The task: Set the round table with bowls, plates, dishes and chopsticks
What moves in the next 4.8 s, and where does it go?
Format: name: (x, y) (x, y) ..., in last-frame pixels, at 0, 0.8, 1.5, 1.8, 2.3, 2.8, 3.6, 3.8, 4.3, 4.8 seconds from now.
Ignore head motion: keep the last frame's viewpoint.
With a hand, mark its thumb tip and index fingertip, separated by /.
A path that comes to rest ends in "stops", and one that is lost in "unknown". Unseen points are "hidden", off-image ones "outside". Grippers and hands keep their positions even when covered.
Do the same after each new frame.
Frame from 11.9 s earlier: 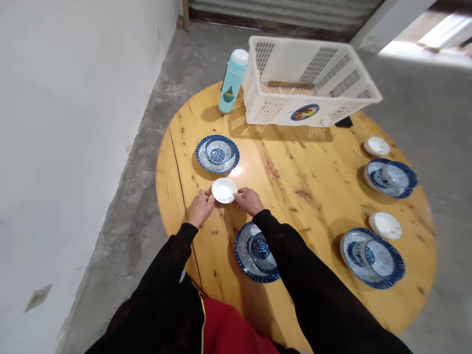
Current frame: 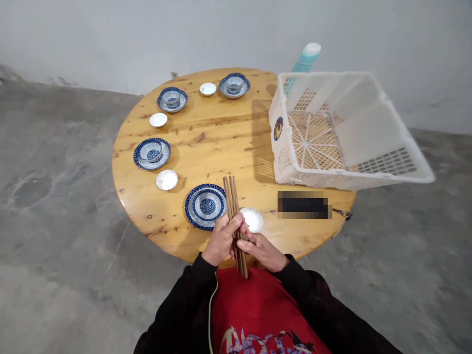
bundle of wooden chopsticks: (236, 225) (239, 222) (244, 218) (236, 209) (208, 214) (211, 219) (229, 218) (235, 225) (236, 233) (246, 236)
pair of wooden chopsticks: hidden hidden (257, 207) (266, 212) (292, 182) (285, 186) (278, 200) (261, 205) (252, 214) (251, 211)
left hand: (242, 215)/(242, 224) (246, 214)/(245, 217) (252, 213)/(251, 221) (246, 208)/(246, 214) (216, 213)/(219, 217) (218, 216)/(221, 221) (241, 227)/(239, 223) (243, 235)/(241, 234) (242, 244)/(242, 251) (250, 248)/(249, 255)
right hand: (236, 243)/(239, 250) (242, 200)/(243, 207) (256, 199)/(261, 212) (273, 197)/(274, 210) (292, 180)/(288, 183) (287, 184)/(284, 188) (282, 190)/(283, 197) (262, 196)/(264, 202) (251, 200)/(260, 204) (248, 201)/(258, 204)

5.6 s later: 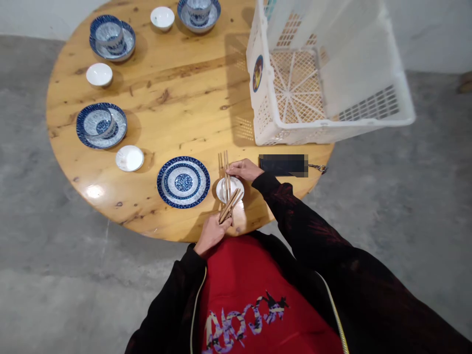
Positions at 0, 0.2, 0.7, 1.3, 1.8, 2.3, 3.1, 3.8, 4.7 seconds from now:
bundle of wooden chopsticks: (228, 208) (228, 208) (228, 208) (202, 213) (200, 213) (197, 214) (196, 211) (194, 210) (183, 229)
left hand: (230, 220)/(229, 226) (230, 219)/(229, 226) (230, 219)/(229, 226) (209, 221)/(211, 224) (207, 221)/(208, 225) (202, 224)/(204, 228) (201, 221)/(203, 226) (199, 220)/(201, 225) (195, 231)/(199, 236)
right hand: (225, 172)/(233, 177) (224, 172)/(233, 177) (224, 171)/(231, 177) (252, 179)/(255, 187) (242, 198)/(243, 201) (226, 192)/(232, 191) (227, 192)/(230, 192) (227, 192)/(230, 193) (190, 228)/(192, 222)

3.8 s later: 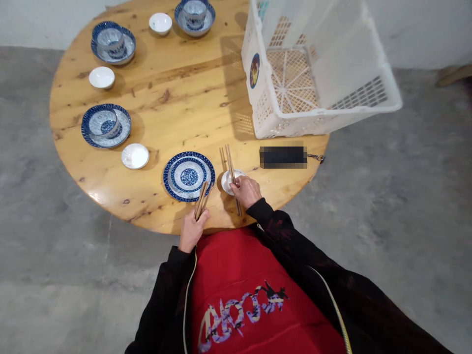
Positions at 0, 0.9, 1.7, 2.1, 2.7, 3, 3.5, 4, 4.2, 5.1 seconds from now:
bundle of wooden chopsticks: (201, 203) (194, 217) (244, 254) (242, 299) (108, 260) (96, 237) (101, 211) (97, 175) (98, 173) (53, 144)
left hand: (206, 211)/(208, 217) (206, 217)/(209, 224) (251, 267)/(244, 268) unknown
right hand: (232, 184)/(234, 185) (202, 213)/(203, 209) (228, 280)/(220, 274) (218, 310)/(220, 319) (79, 243)/(100, 238) (67, 220)/(89, 221) (81, 198)/(96, 205) (58, 150)/(73, 170) (65, 140)/(77, 160) (39, 130)/(55, 138)

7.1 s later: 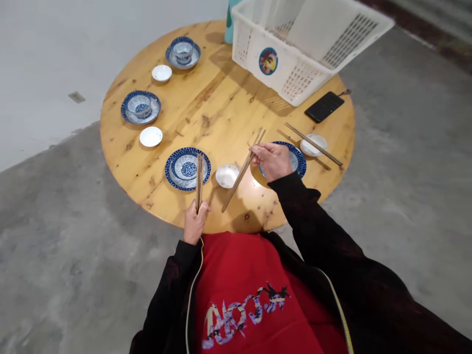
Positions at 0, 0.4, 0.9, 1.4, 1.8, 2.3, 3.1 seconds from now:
bundle of wooden chopsticks: (199, 189) (217, 191) (217, 192) (217, 189) (218, 187) (218, 187) (220, 166)
pair of wooden chopsticks: (243, 171) (233, 173) (228, 175) (226, 175) stops
left hand: (205, 200)/(207, 206) (224, 205)/(224, 206) (225, 204)/(226, 211) (227, 203)/(228, 209) (228, 200)/(228, 206) (225, 199)/(225, 205) (220, 178)/(222, 179)
right hand: (250, 146)/(253, 153) (236, 148)/(241, 154) (225, 155)/(232, 157) (221, 156)/(229, 158) (220, 153)/(228, 156) (225, 152)/(231, 156) (233, 177)/(229, 177)

